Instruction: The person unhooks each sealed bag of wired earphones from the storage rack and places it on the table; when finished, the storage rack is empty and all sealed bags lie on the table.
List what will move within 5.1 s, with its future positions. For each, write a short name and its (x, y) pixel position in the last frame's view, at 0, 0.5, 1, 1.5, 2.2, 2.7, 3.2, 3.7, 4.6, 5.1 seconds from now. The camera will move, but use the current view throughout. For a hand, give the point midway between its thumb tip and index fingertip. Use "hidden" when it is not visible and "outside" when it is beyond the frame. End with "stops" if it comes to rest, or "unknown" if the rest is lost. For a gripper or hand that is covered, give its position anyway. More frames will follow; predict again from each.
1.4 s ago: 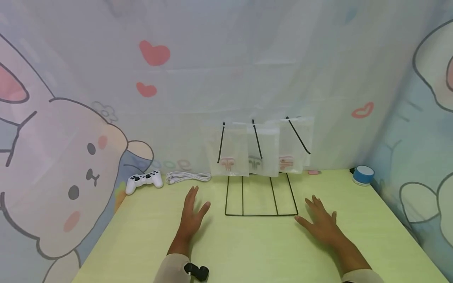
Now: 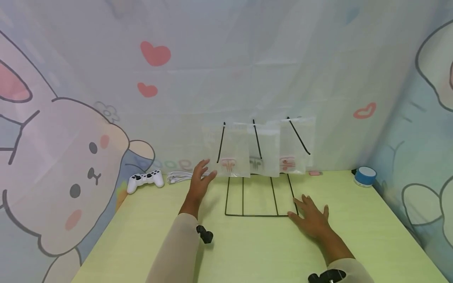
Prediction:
sealed bag of pink earphones: (228, 151) (228, 151) (227, 154) (223, 158) (220, 163) (219, 170) (218, 174) (217, 181) (216, 192) (216, 199)
left hand: (213, 164) (216, 156) (218, 157) (216, 159) (214, 164) (211, 169) (210, 173) (208, 179) (206, 190) (205, 197)

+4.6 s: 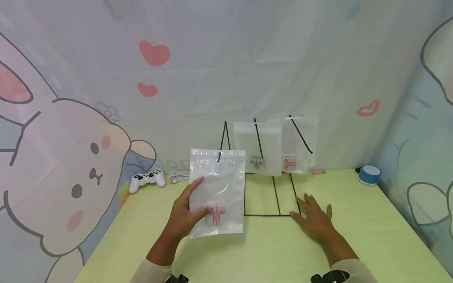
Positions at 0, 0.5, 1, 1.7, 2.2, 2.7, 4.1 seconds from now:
sealed bag of pink earphones: (217, 192) (217, 199) (217, 202) (218, 207) (206, 205) (204, 200) (203, 206)
left hand: (207, 190) (206, 197) (206, 200) (207, 203) (197, 197) (196, 192) (196, 199)

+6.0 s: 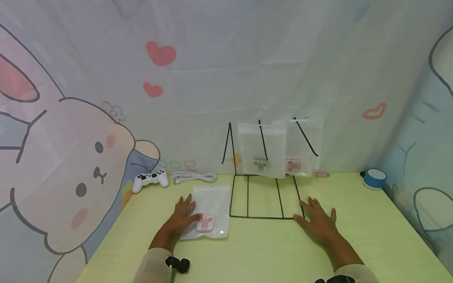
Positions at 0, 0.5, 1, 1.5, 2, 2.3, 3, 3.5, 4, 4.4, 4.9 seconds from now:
left hand: (198, 204) (201, 197) (212, 190) (223, 184) (234, 172) (239, 165) (246, 163) (247, 163) (254, 167) stops

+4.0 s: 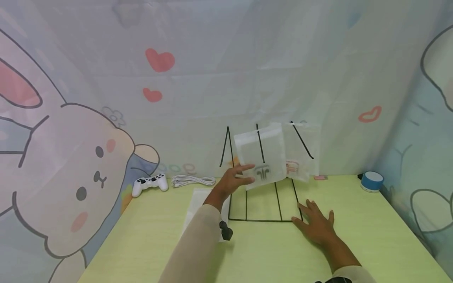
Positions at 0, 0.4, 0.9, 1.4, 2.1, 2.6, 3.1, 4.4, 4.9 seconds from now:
sealed bag of gray earphones: (260, 157) (260, 158) (260, 159) (261, 162) (263, 167) (263, 171) (263, 175) (263, 185) (260, 189)
left hand: (252, 170) (253, 171) (253, 171) (254, 171) (256, 173) (255, 176) (255, 180) (253, 189) (248, 193)

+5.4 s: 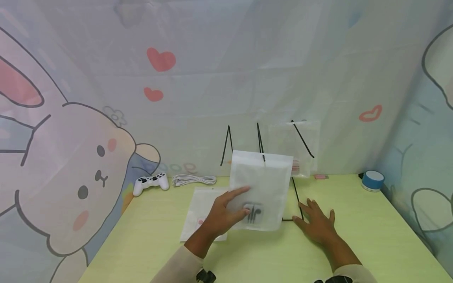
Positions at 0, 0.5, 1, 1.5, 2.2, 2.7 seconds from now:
sealed bag of gray earphones: (259, 190) (259, 192) (260, 196) (251, 196) (229, 202) (209, 205)
left hand: (247, 196) (246, 199) (246, 202) (240, 198) (219, 197) (201, 197)

